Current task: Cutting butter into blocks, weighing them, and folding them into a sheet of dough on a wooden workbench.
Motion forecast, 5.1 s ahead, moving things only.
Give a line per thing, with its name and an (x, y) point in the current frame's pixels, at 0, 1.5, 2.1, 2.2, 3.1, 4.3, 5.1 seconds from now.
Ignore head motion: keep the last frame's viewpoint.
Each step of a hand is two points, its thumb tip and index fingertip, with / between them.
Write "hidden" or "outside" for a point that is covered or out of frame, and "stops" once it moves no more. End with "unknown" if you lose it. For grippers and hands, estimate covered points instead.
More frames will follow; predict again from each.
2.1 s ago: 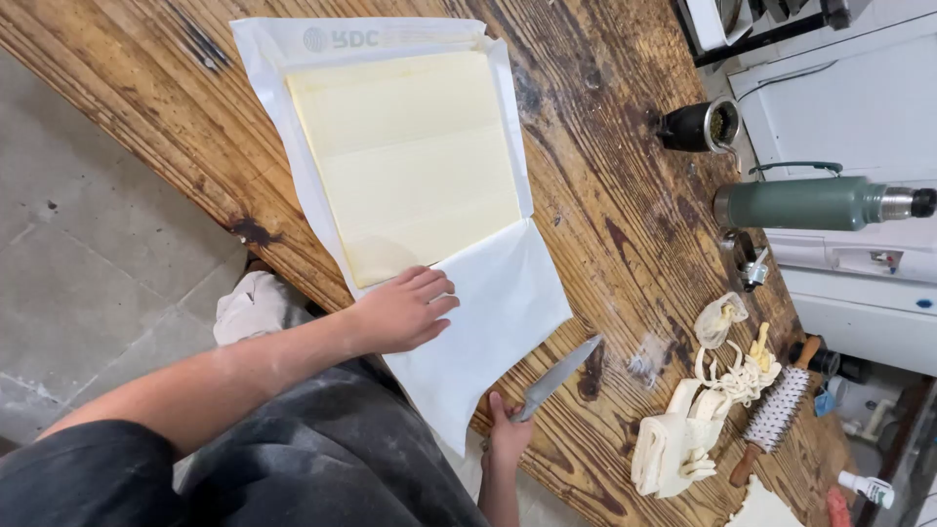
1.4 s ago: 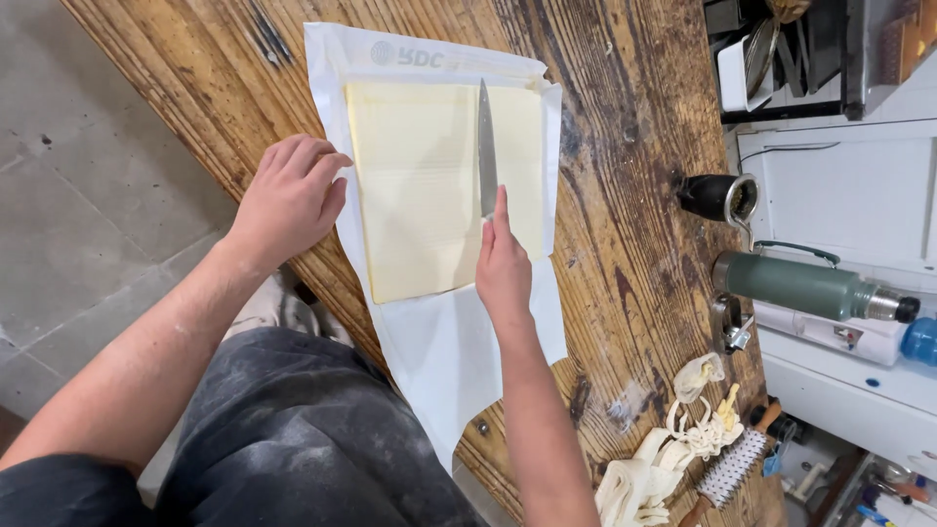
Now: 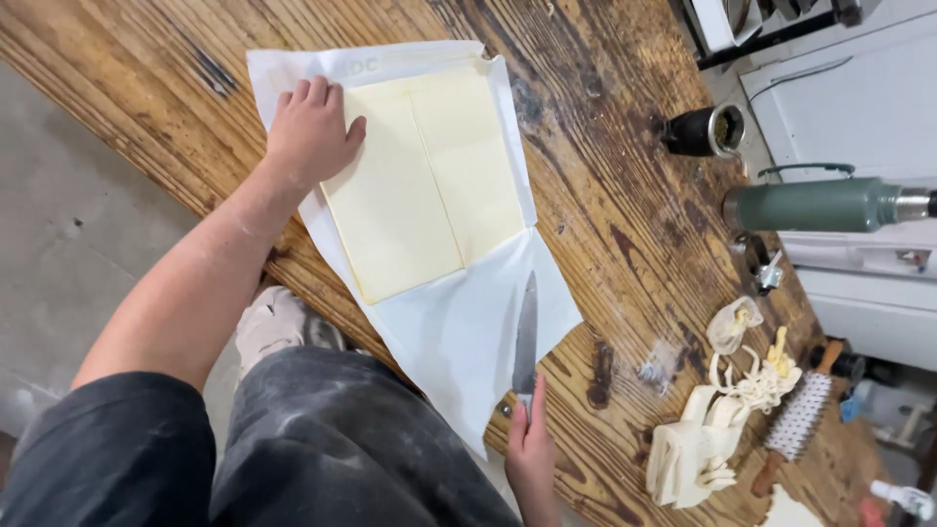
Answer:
steel kitchen knife: (526, 351) (425, 162) (427, 153) (429, 152) (430, 149) (463, 224) (484, 249)
left hand: (363, 119)/(335, 92) (347, 173)/(337, 137) (403, 119)/(405, 92) (404, 117)/(404, 92) (397, 174)/(394, 135) (419, 207)/(436, 175) (420, 251)/(425, 201)
right hand: (519, 409)/(542, 375) (445, 220)/(443, 180) (449, 207)/(444, 164) (448, 207)/(443, 164) (452, 187)/(437, 148) (482, 269)/(469, 228) (521, 305)/(497, 259)

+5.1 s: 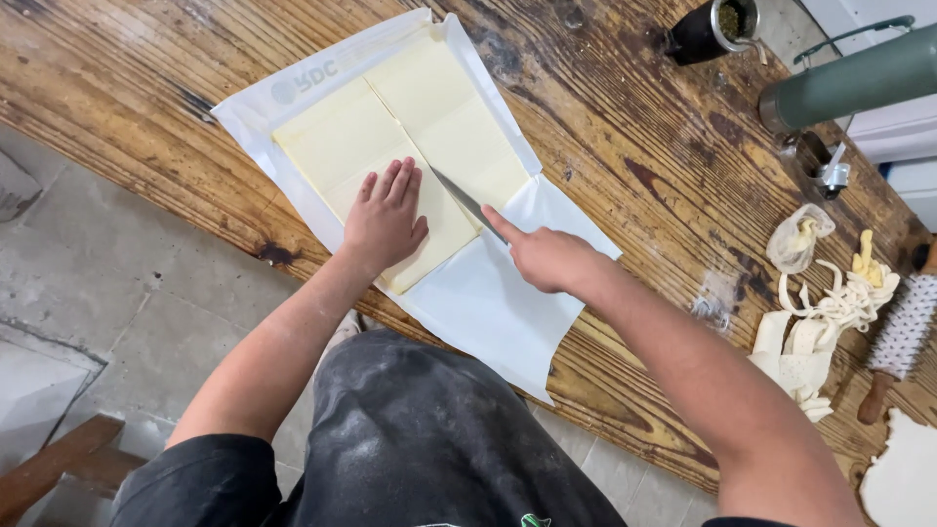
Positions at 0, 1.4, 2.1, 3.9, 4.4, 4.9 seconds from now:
steel kitchen knife: (468, 203) (496, 237) (488, 221) hidden (600, 143) (600, 143)
white butter wrapper: (432, 217) (432, 217) (436, 214) (422, 153) (441, 197) (443, 230)
large butter slab: (400, 157) (400, 157) (400, 157) (423, 157) (404, 138) (375, 177)
left hand: (422, 224)/(418, 175) (493, 212)/(500, 176) (331, 226)/(324, 236) (368, 206)/(367, 184) (385, 183)/(393, 163) (368, 219)/(374, 201)
right hand: (516, 251)/(487, 211) (513, 277)/(495, 236) (525, 273)/(514, 241) unknown

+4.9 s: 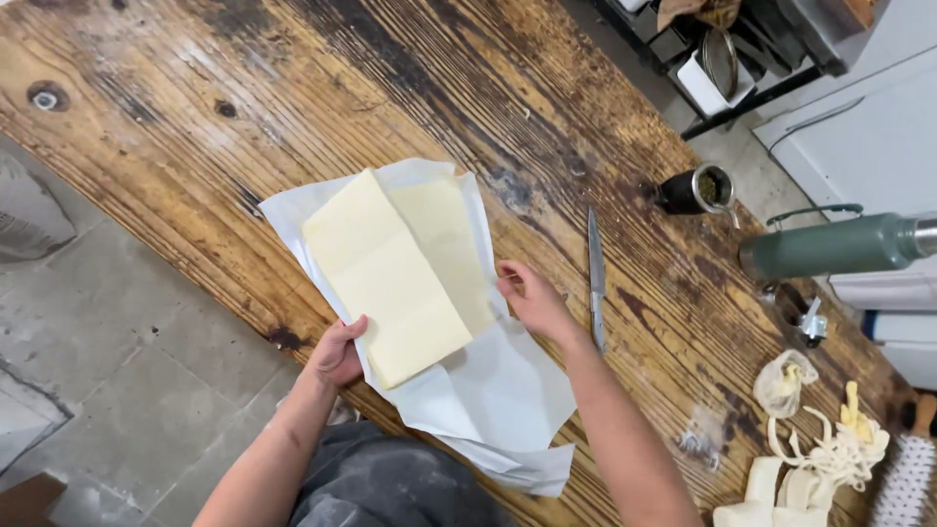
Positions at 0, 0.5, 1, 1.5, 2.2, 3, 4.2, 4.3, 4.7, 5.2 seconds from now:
steel kitchen knife: (596, 278) (596, 278) (596, 278) (596, 278) (596, 278) (596, 278) (639, 282) (688, 327) (452, 384) (317, 363)
white butter wrapper: (439, 337) (428, 345) (416, 340) (437, 312) (429, 362) (426, 350) stops
large butter slab: (385, 281) (374, 283) (365, 281) (358, 318) (432, 312) (369, 349) (397, 346) (398, 340) (391, 342) (392, 355)
left hand: (372, 318)/(380, 301) (357, 318)/(376, 302) (310, 307)/(344, 305) (297, 289)/(306, 284) (259, 331)/(265, 328) (310, 333)/(328, 317) (322, 303)/(330, 277) (321, 300)/(328, 271) (305, 301)/(317, 278) (293, 311)/(304, 290)
right hand: (498, 281)/(500, 263) (426, 247)/(406, 257) (391, 312)/(398, 282) (395, 349)/(390, 306) (470, 334)/(460, 296) (412, 395)/(412, 366) (620, 334)/(637, 335) (621, 374)/(649, 376) (397, 441)/(403, 434) (263, 421)/(273, 431)

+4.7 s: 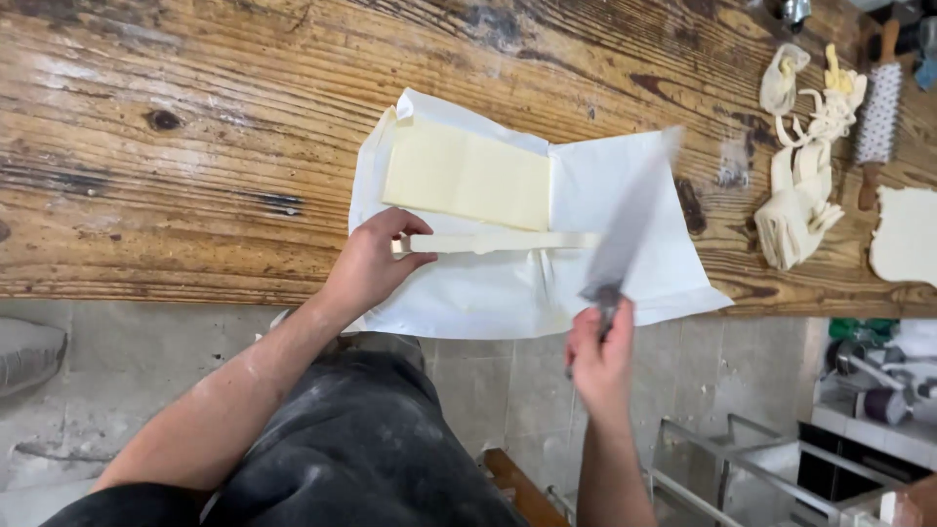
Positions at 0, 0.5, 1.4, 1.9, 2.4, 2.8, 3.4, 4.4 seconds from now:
steel kitchen knife: (621, 246) (474, 295) (448, 288) (493, 233) (504, 182) (504, 182) hidden hidden
large butter slab: (501, 242) (510, 251) (511, 245) (503, 189) (503, 189) (503, 189) hidden hidden
small butter block: hidden hidden hidden (383, 184) (390, 245) (473, 409) outside outside
left hand: (434, 255)/(428, 229) (433, 269)/(429, 246) (435, 261)/(436, 235) (360, 166)/(361, 156) (347, 227)/(359, 227) (515, 341)/(514, 330) (524, 451)/(516, 454) outside
right hand: (596, 310)/(593, 303) (472, 359)/(479, 360) (454, 335)/(463, 317) (518, 279)/(528, 278) (508, 269)/(485, 232) (514, 460)/(517, 440) outside outside

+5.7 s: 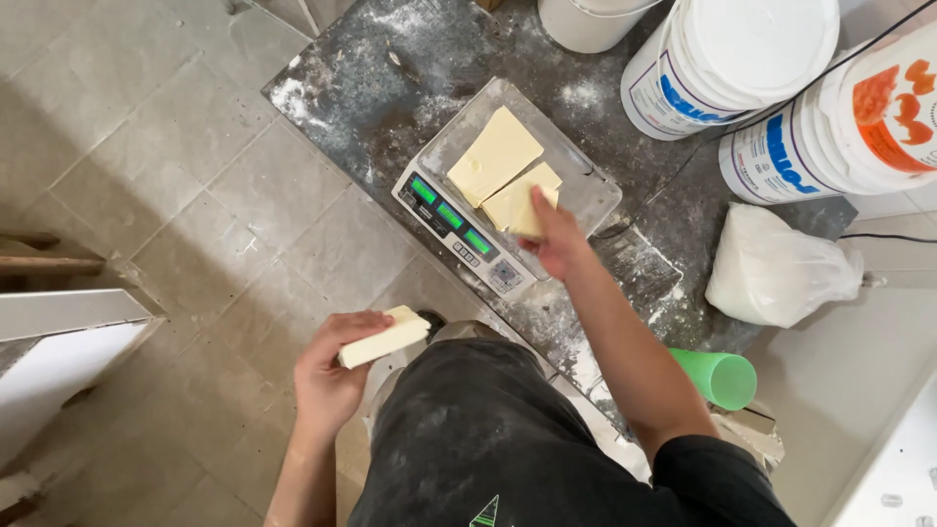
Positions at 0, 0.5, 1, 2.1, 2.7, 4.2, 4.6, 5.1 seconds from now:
small butter block: (384, 338) (347, 365) (325, 390) (525, 185) (518, 177) (457, 189) (448, 203) (437, 241)
square butter piece: (530, 203) (521, 172) stops
left hand: (384, 342)/(385, 329) (339, 369)/(331, 353) (313, 394)/(308, 379) (305, 375)/(312, 359) (304, 367)/(314, 354) (440, 181)/(451, 158) (440, 192)/(455, 180) (426, 229)/(442, 229)
right hand: (531, 195)/(537, 200) (472, 283)/(469, 275) (442, 302)/(440, 294) (539, 193)/(574, 169) (508, 215)/(521, 149) (461, 193)/(479, 185) (459, 198)/(473, 196) (464, 243)/(455, 245)

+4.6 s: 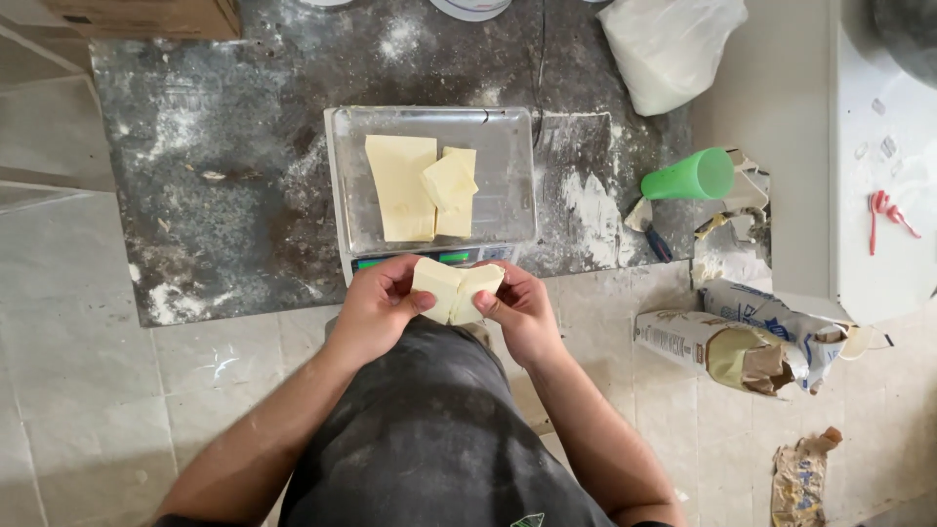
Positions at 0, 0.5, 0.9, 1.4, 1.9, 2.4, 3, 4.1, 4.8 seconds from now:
small butter block: (454, 290) (466, 316) (465, 341) (345, 291) (481, 352) outside outside (530, 415) (533, 410)
small butter chunk: hidden hidden (493, 303) (432, 208) stops
tiny butter piece: hidden hidden hidden hidden hidden hidden hidden (449, 308) (392, 179)
left hand: (444, 294)/(440, 268) (456, 323)/(461, 303) (459, 325)/(477, 326) (353, 298)/(344, 278) (391, 311)/(393, 297) (395, 390)/(396, 372) outside (468, 321)/(471, 302) (347, 179)/(339, 154)
right hand: (470, 289)/(469, 269) (495, 304)/(483, 306) (498, 285)/(486, 289) (463, 219)/(490, 193) (472, 360)/(481, 350) outside outside (544, 413)/(531, 399) (540, 415)/(537, 393)

